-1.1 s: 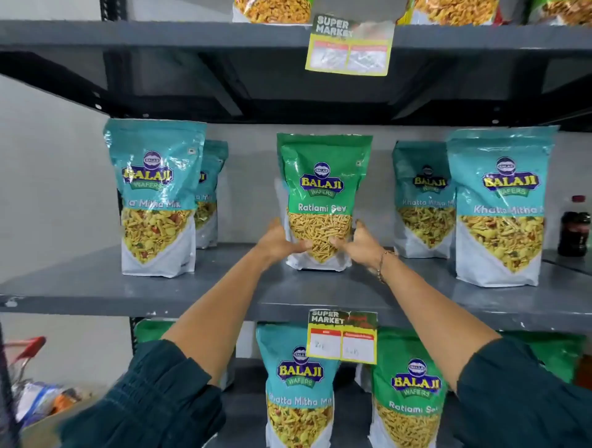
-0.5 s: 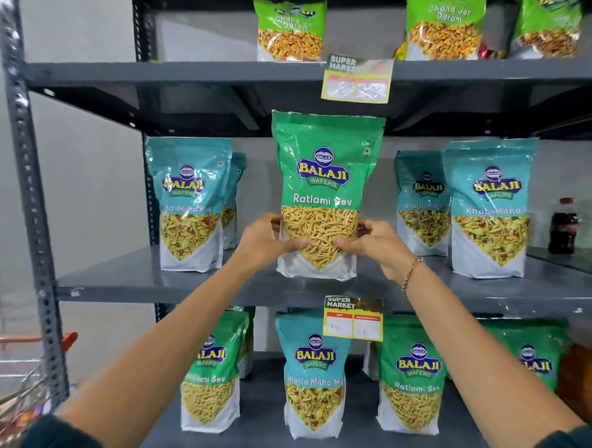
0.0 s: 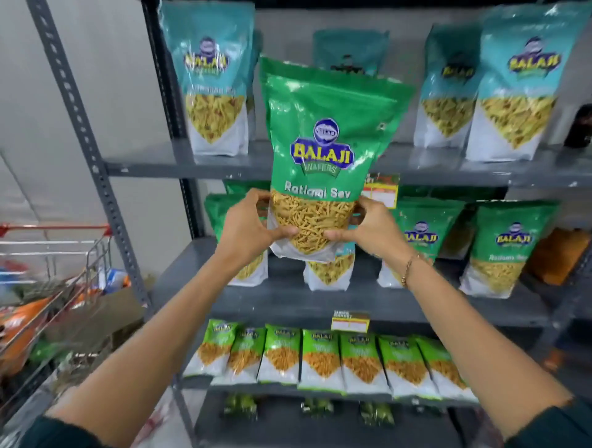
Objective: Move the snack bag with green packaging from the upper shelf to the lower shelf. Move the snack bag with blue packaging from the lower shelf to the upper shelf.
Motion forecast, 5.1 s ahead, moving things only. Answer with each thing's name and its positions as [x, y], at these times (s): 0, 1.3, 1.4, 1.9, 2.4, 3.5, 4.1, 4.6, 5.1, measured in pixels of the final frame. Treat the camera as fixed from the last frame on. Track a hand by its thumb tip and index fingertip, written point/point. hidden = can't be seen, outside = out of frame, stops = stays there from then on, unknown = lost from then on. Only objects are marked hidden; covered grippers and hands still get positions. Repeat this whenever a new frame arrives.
green Balaji Ratlami Sev snack bag: [320, 166] [279, 250] stops
blue Balaji Khatta Mitha Mix snack bag: [331, 262] [331, 262] [331, 262] [330, 240] [347, 244] [405, 210] [364, 67] [357, 80] [359, 89]
left hand: [300, 231]/[274, 200] [283, 276]/[278, 285] [315, 282]/[313, 287] [324, 275]/[305, 263] [340, 273]/[332, 258] [358, 274]/[352, 245] [341, 126]/[328, 112] [341, 123]/[330, 111] [344, 126]/[334, 118]
right hand: [320, 235]/[335, 206] [323, 282]/[328, 282] [341, 276]/[348, 278] [338, 270]/[348, 255] [348, 273]/[363, 269] [412, 271]/[427, 250] [377, 116]/[387, 99] [367, 116]/[373, 105] [368, 119]/[375, 109]

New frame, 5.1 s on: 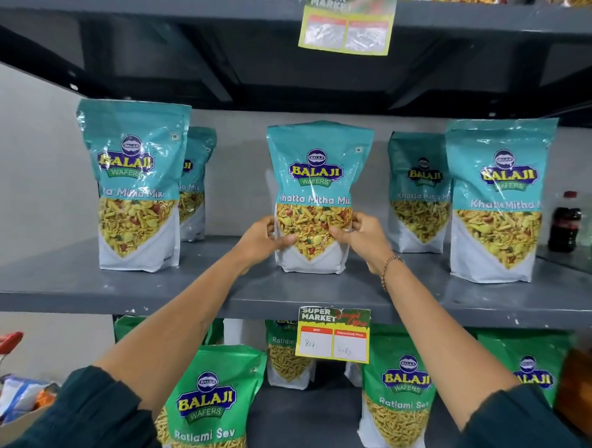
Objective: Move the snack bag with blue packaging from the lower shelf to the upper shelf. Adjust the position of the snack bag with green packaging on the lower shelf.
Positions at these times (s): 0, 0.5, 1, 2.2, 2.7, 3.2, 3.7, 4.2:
green Balaji Ratlami Sev snack bag: [207, 415] [207, 415] [207, 415] [207, 415] [207, 415] [249, 396] [292, 374] [292, 374]
blue Balaji Khatta Mitha Mix snack bag: [315, 196] [311, 196] [306, 196] [307, 250] stops
left hand: [299, 238]/[288, 225] [296, 238]/[283, 226] [291, 238]/[277, 225] [216, 299]/[230, 305] outside outside/[216, 440] [285, 429]/[266, 406] [285, 430]/[264, 405]
right hand: [327, 230]/[336, 218] [324, 230]/[331, 218] [319, 229]/[326, 216] [299, 335]/[298, 335] outside outside/[274, 429] [306, 439]/[312, 410] [303, 439]/[309, 407]

